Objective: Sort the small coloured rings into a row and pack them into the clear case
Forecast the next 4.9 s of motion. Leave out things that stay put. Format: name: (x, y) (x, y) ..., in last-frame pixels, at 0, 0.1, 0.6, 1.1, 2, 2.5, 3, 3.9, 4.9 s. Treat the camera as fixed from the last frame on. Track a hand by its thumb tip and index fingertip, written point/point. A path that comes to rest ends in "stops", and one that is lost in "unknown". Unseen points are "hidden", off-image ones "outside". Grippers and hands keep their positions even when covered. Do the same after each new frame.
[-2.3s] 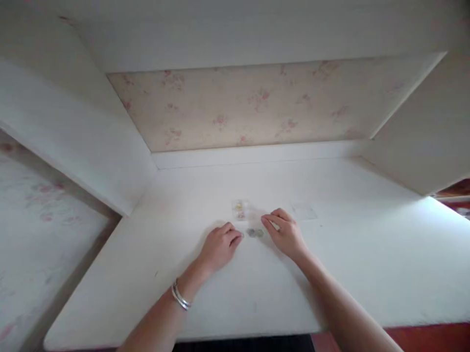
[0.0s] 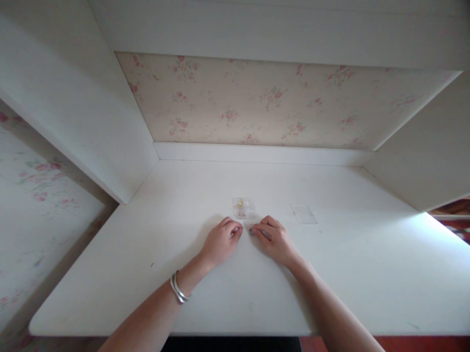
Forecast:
small purple ring: (251, 231) (252, 230) (254, 210) hidden hidden hidden hidden hidden hidden
small purple ring: hidden hidden hidden (251, 231) (254, 230) (254, 211) hidden hidden hidden
small blue ring: hidden hidden hidden hidden hidden (253, 232) (253, 230) (254, 218) hidden
left hand: (241, 228)/(243, 231) (242, 229)/(244, 232) (242, 231)/(245, 233) (246, 233)/(248, 235) (252, 232)/(254, 232) (254, 212)/(255, 212) (240, 218)/(242, 219) (244, 235)/(247, 238) (251, 235)/(254, 234)
right hand: (256, 230)/(252, 231) (257, 228)/(252, 230) (258, 212)/(253, 211) (265, 214)/(260, 213) (266, 218)/(260, 218) (265, 225)/(260, 226) (260, 234)/(254, 232) (259, 220)/(254, 220) (271, 216)/(265, 216)

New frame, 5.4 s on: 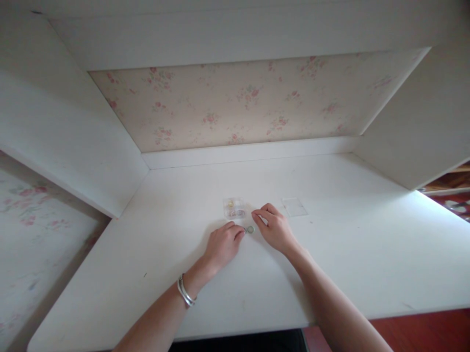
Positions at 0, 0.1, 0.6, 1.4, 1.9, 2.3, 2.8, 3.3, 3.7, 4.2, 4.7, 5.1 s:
small blue ring: (245, 230) (245, 230) (242, 211) hidden hidden hidden hidden hidden hidden hidden hidden hidden
small blue-grey ring: hidden hidden (245, 230) (242, 231) (241, 211) hidden hidden hidden hidden hidden hidden hidden
small grey-green ring: hidden hidden hidden hidden (241, 232) (241, 232) (243, 231) (241, 228) (241, 210) hidden hidden hidden
left hand: (242, 232)/(245, 235) (242, 231)/(245, 233) (242, 210)/(244, 213) (226, 230)/(230, 232) (226, 230)/(230, 232) (226, 231)/(230, 233) (241, 235)/(244, 233) (240, 231)/(241, 235) (241, 211)/(242, 213) (228, 216)/(230, 219) (217, 228)/(220, 230) (218, 232)/(221, 235)
right hand: (256, 215)/(251, 216) (256, 215)/(251, 216) (253, 224)/(249, 226) (247, 232)/(244, 235) (246, 212)/(241, 213) (251, 210)/(248, 210) (255, 213)/(251, 213) (259, 213)/(254, 212) (260, 213)/(254, 212) (256, 223)/(251, 225) (253, 228)/(251, 233) (243, 229)/(241, 234)

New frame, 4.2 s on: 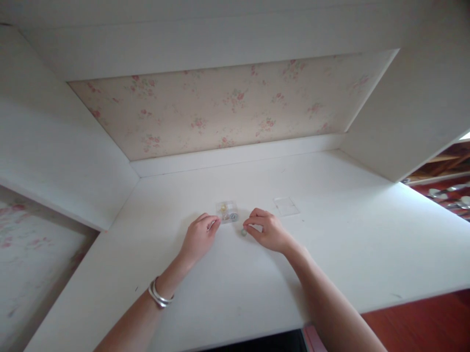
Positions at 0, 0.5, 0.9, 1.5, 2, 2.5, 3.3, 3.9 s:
small light green ring: (244, 232) (244, 231) (236, 234) (229, 205) hidden hidden hidden hidden
small dark green ring: (244, 233) (244, 233) (244, 233) (244, 233) (244, 233) (242, 234) (230, 215) hidden
left hand: (219, 221)/(221, 223) (209, 234)/(213, 235) (210, 238)/(214, 241) (208, 239)/(213, 242) (210, 239)/(214, 241) (237, 237)/(239, 237) (228, 215)/(230, 217) (219, 201)/(221, 203)
right hand: (247, 226)/(243, 229) (246, 231)/(244, 236) (235, 233)/(234, 238) (229, 206)/(227, 208) (244, 221)/(242, 225) (246, 222)/(244, 225) (242, 239)/(239, 240) (243, 238)/(243, 243)

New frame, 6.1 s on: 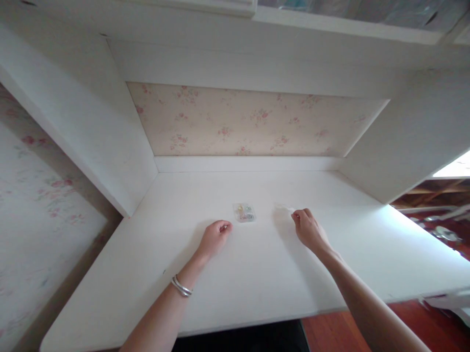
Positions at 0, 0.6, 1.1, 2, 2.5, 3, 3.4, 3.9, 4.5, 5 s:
clear plastic lid: (288, 212) (242, 215) (241, 212) (242, 212) (242, 214) stops
left hand: (232, 226)/(233, 227) (245, 229)/(233, 204) (248, 217)/(239, 196) (245, 222)/(239, 200) (247, 225)/(240, 202) (247, 223)/(239, 202) (247, 224)/(240, 204) stops
right hand: (294, 215)/(292, 216) (261, 209)/(257, 216) (262, 205)/(259, 210) (256, 211)/(253, 205) (255, 213)/(250, 208) (256, 213)/(250, 209) (258, 215)/(252, 210) (257, 217)/(251, 210) (253, 218)/(252, 210) (253, 220)/(252, 210)

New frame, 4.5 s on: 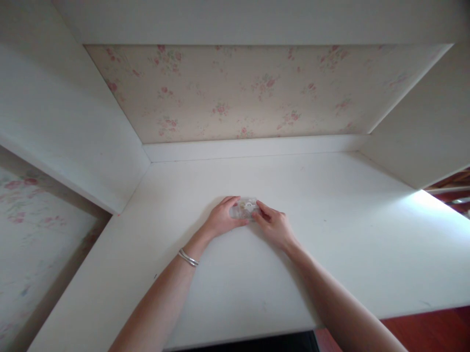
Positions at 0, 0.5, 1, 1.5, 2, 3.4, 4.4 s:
right hand: (256, 213)/(255, 202) (256, 215)/(255, 203) (254, 215)/(254, 202) (254, 215)/(255, 202) (256, 213)/(254, 202) (265, 222)/(260, 203) (262, 215)/(261, 202)

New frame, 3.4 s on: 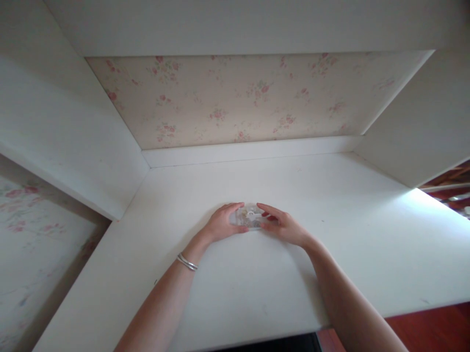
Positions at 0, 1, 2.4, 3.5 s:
clear plastic case: (249, 217) (250, 217) hidden (340, 192)
clear plastic lid: (248, 214) (249, 214) hidden (340, 190)
left hand: (248, 230)/(246, 205) (248, 233)/(245, 202) (244, 220)/(244, 213) (233, 223)/(244, 215)

